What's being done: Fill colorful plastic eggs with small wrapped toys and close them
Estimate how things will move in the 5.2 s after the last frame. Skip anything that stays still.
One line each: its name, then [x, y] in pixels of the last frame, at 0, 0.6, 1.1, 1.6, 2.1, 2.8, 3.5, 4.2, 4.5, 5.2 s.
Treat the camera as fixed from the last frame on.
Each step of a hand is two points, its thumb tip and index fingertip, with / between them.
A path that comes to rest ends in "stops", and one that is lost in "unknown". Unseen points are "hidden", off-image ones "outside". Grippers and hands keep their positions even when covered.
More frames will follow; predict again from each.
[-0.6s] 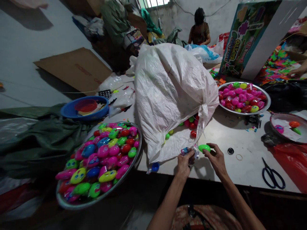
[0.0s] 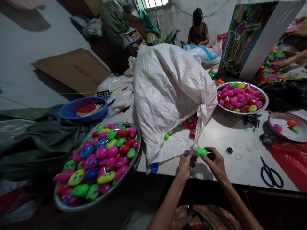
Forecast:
bunch of printed plastic wrappers: [190, 155] [191, 156] [191, 158] [182, 155] [175, 155] [185, 155] [187, 155] [188, 154] [188, 155] [189, 157]
green plastic egg: [201, 151] [199, 153] [204, 161] hidden hidden hidden hidden hidden hidden hidden
red plastic egg: [192, 134] [192, 134] [192, 134] [192, 134] [191, 138] [199, 151] [200, 153] [200, 150] stops
left hand: [193, 149]/[194, 152] [199, 153]/[198, 153] [204, 165]/[204, 162] [184, 151]/[186, 150] [182, 153]/[180, 154] [187, 150]/[187, 156] [187, 149]/[189, 154] [194, 154]/[193, 154] [191, 151]/[190, 154] [196, 156]/[195, 155]
right hand: [202, 155]/[204, 150] [202, 160]/[202, 154] [200, 171]/[200, 152] [226, 166]/[226, 158] [189, 142]/[189, 137] [199, 151]/[200, 149] [202, 156]/[204, 152] [204, 152]/[204, 151] [205, 154]/[206, 152] [207, 151]/[206, 151]

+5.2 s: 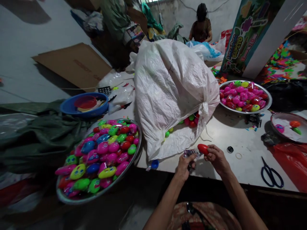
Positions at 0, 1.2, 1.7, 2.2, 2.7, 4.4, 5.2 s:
red plastic egg: [203, 149] [202, 156] [198, 153] [199, 154] hidden hidden hidden
red plastic egg: [192, 124] [192, 124] [192, 124] [192, 124] [192, 124] [198, 150] [199, 152]
left hand: [197, 154]/[196, 153] [196, 152]/[196, 153] [197, 152]/[197, 149] [200, 155]/[200, 152] [188, 148]/[191, 148] unknown
right hand: [208, 149]/[207, 149] [205, 157]/[205, 155] [203, 159]/[204, 157] [202, 161]/[205, 152] [258, 191]/[257, 179] [200, 151]/[200, 148] [200, 158]/[202, 145]

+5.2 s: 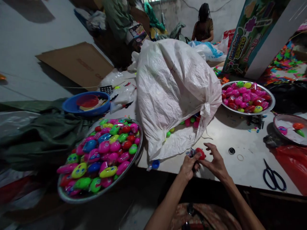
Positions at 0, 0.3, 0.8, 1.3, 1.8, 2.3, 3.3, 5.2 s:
bunch of printed plastic wrappers: [191, 154] [192, 158] [178, 153] [182, 153] [185, 153] [186, 155] [187, 155] [178, 146]
red plastic egg: [200, 153] [235, 174] hidden hidden hidden hidden hidden hidden
pink plastic egg: [196, 124] [196, 124] [194, 135] [192, 149] [197, 147] [197, 149] [198, 152] hidden
left hand: [201, 153]/[201, 156] [195, 150]/[199, 151] [183, 148]/[182, 150] [187, 148]/[185, 149] [187, 148]/[185, 155] [187, 147]/[188, 154] [193, 150]/[191, 153] [185, 143]/[181, 143]
right hand: [201, 159]/[203, 146] [236, 181]/[233, 164] [192, 125]/[190, 123] [194, 148]/[194, 145] [197, 147]/[199, 144] [197, 152]/[200, 145] [202, 148]/[200, 148] [192, 120]/[190, 117]

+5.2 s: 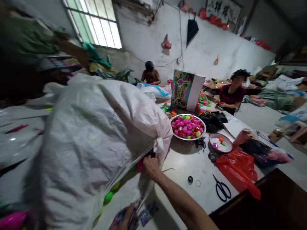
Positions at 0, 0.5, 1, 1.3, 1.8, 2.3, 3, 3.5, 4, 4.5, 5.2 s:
bunch of printed plastic wrappers: [127, 216] [138, 210] [145, 216] [149, 218] [149, 220] [149, 214] [152, 212] [152, 216] [153, 210] [150, 215] [145, 216]
green plastic egg: hidden [158, 198] [165, 203] [161, 199] [163, 202] [165, 194] [167, 195] [166, 200] [167, 203] [165, 202] hidden
left hand: [137, 205]/[131, 207] [146, 199]/[140, 200] [148, 205]/[144, 209] [154, 207]/[151, 204] [150, 206]/[152, 206] [150, 204]/[151, 214] [153, 203]/[153, 216] [153, 202]/[156, 212] [161, 204]/[161, 200] [165, 205]/[165, 203] [145, 204]/[147, 201]
right hand: [146, 166]/[144, 162] [158, 195]/[161, 189] [166, 203]/[164, 199] [159, 202]/[161, 195] [162, 206]/[160, 198] [165, 196]/[168, 186] [168, 198]/[171, 190] [168, 203]/[171, 195] [168, 208]/[171, 200] [170, 213]/[171, 204] [191, 200]/[188, 190]

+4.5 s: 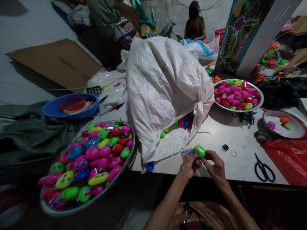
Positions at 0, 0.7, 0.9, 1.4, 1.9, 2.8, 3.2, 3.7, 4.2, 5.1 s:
bunch of printed plastic wrappers: [188, 154] [184, 153] [175, 149] [176, 150] [184, 151] [184, 153] [185, 153] [187, 153] [189, 156] [172, 153]
blue plastic egg: [186, 124] [186, 124] [183, 125] [186, 144] [193, 146] [199, 147] [198, 152] [197, 152] [210, 159] hidden
red plastic egg: hidden hidden hidden hidden [189, 125] [189, 125] [189, 125] [189, 125] [189, 125] [185, 132]
left hand: [200, 152]/[200, 152] [184, 146]/[186, 145] [181, 147]/[179, 147] [182, 149]/[180, 148] [190, 152]/[188, 151] [186, 149]/[186, 153] [189, 149]/[188, 155] [196, 151]/[196, 153] [198, 154]/[199, 155] [177, 149]/[177, 148]
right hand: [204, 159]/[205, 154] [224, 159]/[223, 151] [187, 128]/[184, 127] [185, 142]/[185, 141] [191, 149]/[190, 146] [197, 149]/[196, 144] [200, 155]/[200, 149] [199, 157]/[203, 151] [214, 167]/[213, 157] [186, 137]/[188, 132]

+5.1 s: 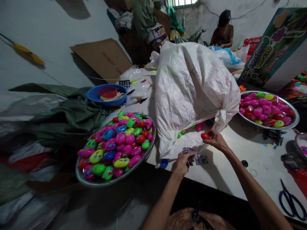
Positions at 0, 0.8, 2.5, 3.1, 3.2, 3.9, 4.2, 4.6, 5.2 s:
bunch of printed plastic wrappers: [189, 154] [201, 157] [199, 158] [189, 152] [190, 153] [196, 157] [196, 156] [200, 159] [201, 155]
red plastic egg: [205, 136] [217, 153] hidden hidden hidden hidden hidden hidden hidden
pink plastic egg: [199, 127] [199, 127] [199, 127] [199, 129] [199, 129] [207, 150] [209, 149] [212, 153] [210, 157]
left hand: [195, 151]/[194, 150] [208, 155]/[205, 157] [201, 150]/[201, 150] [197, 152]/[192, 151] [197, 151]/[193, 151] [202, 155]/[199, 156] [199, 150]/[197, 156] [200, 149]/[199, 155] [210, 155]/[209, 152]
right hand: [205, 141]/[207, 137] [215, 157]/[216, 154] [267, 202]/[264, 192] [199, 134]/[200, 130] [199, 135]/[199, 131] [209, 150]/[209, 149] [212, 151]/[210, 148] [214, 157]/[216, 152] [214, 164]/[216, 159]

